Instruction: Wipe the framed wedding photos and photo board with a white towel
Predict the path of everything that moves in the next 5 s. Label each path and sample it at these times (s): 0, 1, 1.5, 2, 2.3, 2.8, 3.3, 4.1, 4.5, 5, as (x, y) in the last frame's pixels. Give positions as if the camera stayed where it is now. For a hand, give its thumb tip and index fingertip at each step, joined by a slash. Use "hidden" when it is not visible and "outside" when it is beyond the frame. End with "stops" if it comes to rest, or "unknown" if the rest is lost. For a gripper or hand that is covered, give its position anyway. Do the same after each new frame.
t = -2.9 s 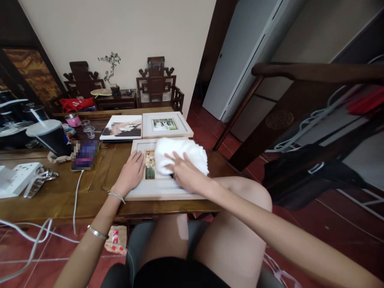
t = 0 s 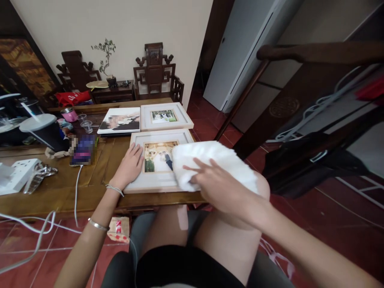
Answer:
white towel: (209, 165) (197, 131) (204, 161) (155, 130) (155, 144) (162, 154) (178, 172) (213, 151) (168, 129) (172, 170)
left hand: (143, 156)/(144, 148) (143, 156)/(144, 148) (143, 156)/(143, 148) (147, 153)/(139, 136) (144, 150)/(139, 135) (143, 151)/(141, 140) (143, 153)/(142, 145) (143, 155)/(145, 149) stops
right hand: (205, 186)/(188, 187) (193, 142)/(183, 142) (212, 173)/(189, 173) (148, 144)/(139, 138) (148, 161)/(137, 157) (154, 168)/(145, 167) (176, 188)/(170, 194) (207, 165)/(194, 165) (164, 146)/(156, 142) (175, 187)/(162, 192)

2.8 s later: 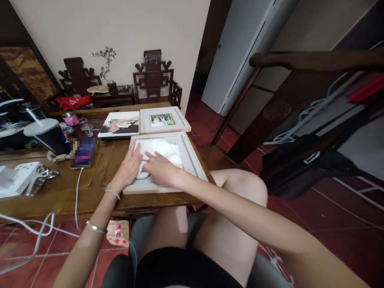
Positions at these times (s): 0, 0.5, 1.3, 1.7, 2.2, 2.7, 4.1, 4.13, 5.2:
white towel: (161, 157) (176, 174) (209, 154) (166, 133) (170, 173) (159, 144) (198, 150) (200, 154) (180, 173)
left hand: (142, 154)/(141, 143) (142, 156)/(142, 148) (142, 158)/(144, 152) (142, 158)/(144, 152) (141, 159)/(143, 151) (141, 153)/(139, 143) (142, 159)/(144, 152) stops
right hand: (153, 170)/(144, 170) (174, 190)/(168, 195) (204, 167)/(191, 167) (163, 149)/(155, 145) (172, 189)/(160, 193) (155, 160)/(142, 159) (195, 163)/(185, 164) (196, 169)/(187, 170) (186, 189)/(167, 191)

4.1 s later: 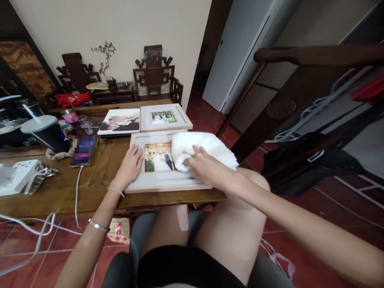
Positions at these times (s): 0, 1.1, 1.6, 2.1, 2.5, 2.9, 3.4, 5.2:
white towel: (202, 152) (182, 172) (169, 136) (172, 169) (159, 144) (200, 169) (188, 140) (181, 178)
white-framed wedding photo with golden backdrop: (164, 158) (164, 158) (164, 158) (164, 158) (164, 158) (164, 158) (164, 158) (165, 114)
left hand: (142, 157)/(145, 150) (143, 158)/(144, 151) (142, 157)/(143, 151) (142, 158)/(143, 151) (142, 151)/(139, 138) (144, 158)/(144, 150) (138, 157)/(135, 145) unknown
right hand: (198, 167)/(188, 169) (189, 188)/(168, 190) (166, 151)/(154, 148) (173, 186)/(157, 187) (154, 161)/(142, 158) (202, 188)/(185, 194) (187, 155)/(172, 152) (186, 115)/(187, 116)

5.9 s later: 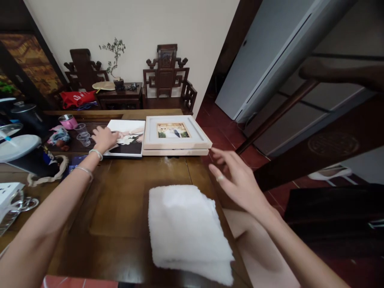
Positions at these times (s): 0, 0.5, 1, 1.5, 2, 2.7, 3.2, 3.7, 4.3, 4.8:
white towel: (187, 230) (184, 225) (186, 225) (186, 231) (185, 220) (199, 232) (211, 228) (270, 216) (198, 207) (193, 193)
white photo board with close-up wedding portrait: (123, 137) (117, 135) (79, 132) (105, 206) (112, 222) (116, 224) (129, 221) (160, 207) (154, 205) (158, 204)
left hand: (120, 133)/(109, 132) (103, 130)/(93, 137) (42, 136)/(46, 147) (73, 191)/(73, 198) (82, 210)/(80, 218) (88, 210)/(86, 217) (112, 208)/(99, 204) (143, 185)/(137, 176) (135, 202)/(130, 185) (138, 213)/(138, 188)
right hand: (211, 165)/(209, 150) (216, 234)/(224, 236) (216, 250)/(223, 260) (220, 256)/(236, 236) (194, 206)/(209, 179) (224, 236)/(230, 214) (199, 252)/(191, 252) (265, 231)/(261, 210) (209, 239)/(195, 245) (202, 212)/(181, 209)

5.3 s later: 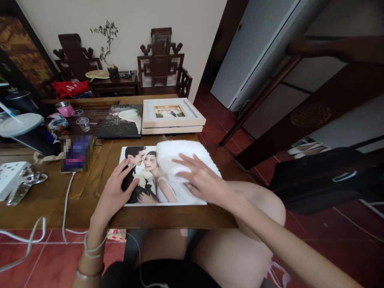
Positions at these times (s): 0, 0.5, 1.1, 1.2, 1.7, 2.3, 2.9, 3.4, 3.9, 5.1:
white towel: (187, 166) (190, 174) (180, 151) (181, 151) (189, 184) (191, 183) (180, 153) (183, 191) (176, 155) (169, 201)
right hand: (188, 181)/(174, 179) (194, 199)/(181, 199) (175, 155)/(169, 153) (176, 160)/(169, 158) (194, 206)/(181, 205) (194, 210)/(179, 208) (174, 162)/(166, 157) (190, 217)/(173, 214) (171, 168)/(161, 162) (171, 234)/(150, 227)

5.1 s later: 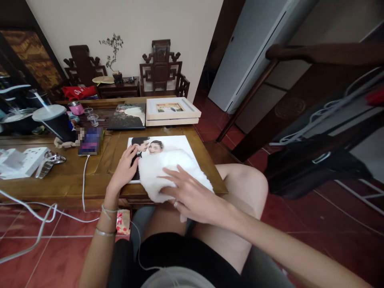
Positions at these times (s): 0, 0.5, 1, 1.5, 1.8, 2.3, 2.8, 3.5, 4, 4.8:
white towel: (171, 174) (168, 141) (177, 158) (189, 154) (188, 169) (187, 156) (176, 149) (186, 156) (147, 137) (186, 161)
right hand: (173, 195)/(156, 191) (163, 148)/(154, 146) (179, 173)/(167, 171) (185, 167)/(175, 166) (194, 189)/(180, 188) (183, 169)/(173, 166) (167, 159)/(159, 154) (181, 167)/(173, 167) (140, 144)/(135, 145) (191, 177)/(182, 180)

